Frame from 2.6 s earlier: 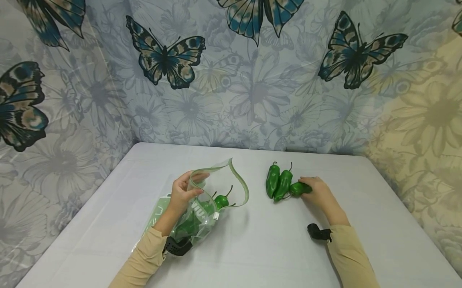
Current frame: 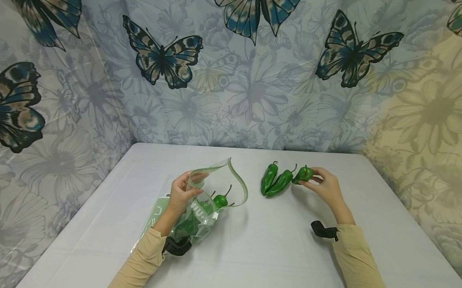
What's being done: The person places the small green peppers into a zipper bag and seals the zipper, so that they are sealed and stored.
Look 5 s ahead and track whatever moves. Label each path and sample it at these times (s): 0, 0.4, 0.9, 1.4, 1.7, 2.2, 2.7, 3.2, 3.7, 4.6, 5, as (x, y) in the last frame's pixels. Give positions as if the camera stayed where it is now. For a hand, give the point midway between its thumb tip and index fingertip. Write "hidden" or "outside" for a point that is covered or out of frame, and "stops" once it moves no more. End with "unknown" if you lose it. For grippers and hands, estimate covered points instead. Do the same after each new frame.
small green pepper: (303, 175) (304, 174) (306, 173) (304, 173) (295, 175) (288, 175) (282, 173) (280, 173) (274, 174) (260, 179) (252, 182)
right hand: (310, 177) (312, 177) (314, 177) (312, 175) (307, 176) (301, 176) (294, 175) (294, 174) (288, 175) (275, 178) (267, 181)

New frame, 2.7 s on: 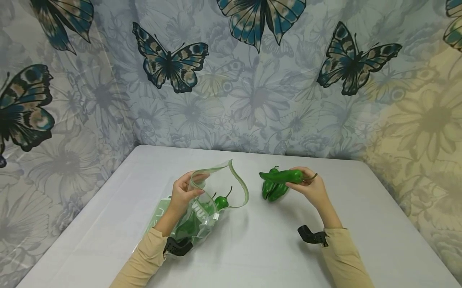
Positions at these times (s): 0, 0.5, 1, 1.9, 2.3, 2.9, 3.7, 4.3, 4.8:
small green pepper: (284, 177) (282, 177) (276, 177) (263, 182) (255, 184) (244, 188) (234, 190) (225, 194) (223, 194)
right hand: (296, 178) (296, 177) (290, 178) (277, 181) (269, 184) (258, 188) (247, 189) (237, 192) (237, 194)

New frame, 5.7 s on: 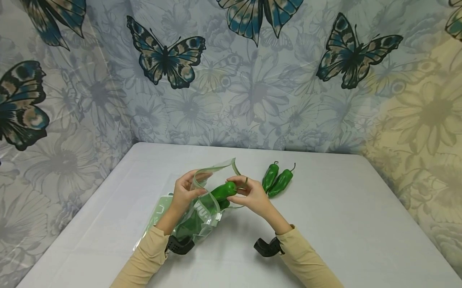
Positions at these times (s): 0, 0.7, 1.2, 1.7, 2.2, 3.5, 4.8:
small green pepper: (220, 194) (219, 196) (217, 198) (216, 198) (211, 200) (206, 204) (205, 206)
right hand: (234, 190) (234, 192) (231, 194) (230, 194) (227, 195) (220, 197) (234, 188)

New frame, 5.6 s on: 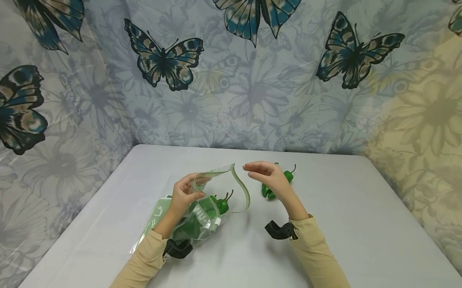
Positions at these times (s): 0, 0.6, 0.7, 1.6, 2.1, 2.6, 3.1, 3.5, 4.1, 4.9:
right hand: (252, 171) (276, 160) (279, 160) (292, 164) (297, 167) (295, 172) (293, 175) (291, 175) (294, 174) (293, 168)

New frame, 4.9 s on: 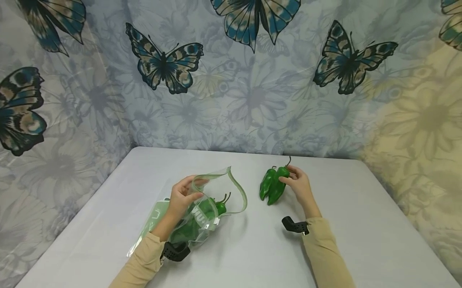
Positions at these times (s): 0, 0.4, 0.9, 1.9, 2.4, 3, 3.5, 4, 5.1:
small green pepper: (278, 185) (277, 185) (276, 183) (274, 181) (272, 180) (271, 179) (271, 179) (268, 178) (259, 179)
right hand: (291, 171) (289, 173) (288, 173) (286, 171) (285, 170) (287, 169) (287, 168) (285, 168) (277, 170)

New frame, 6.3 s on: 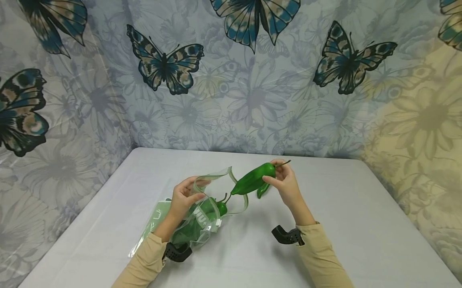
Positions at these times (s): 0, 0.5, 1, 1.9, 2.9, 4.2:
small green pepper: (253, 179) (251, 180) (248, 182) (240, 183) (234, 186) (228, 193)
right hand: (273, 171) (271, 172) (267, 174) (259, 179) (253, 182) (244, 188)

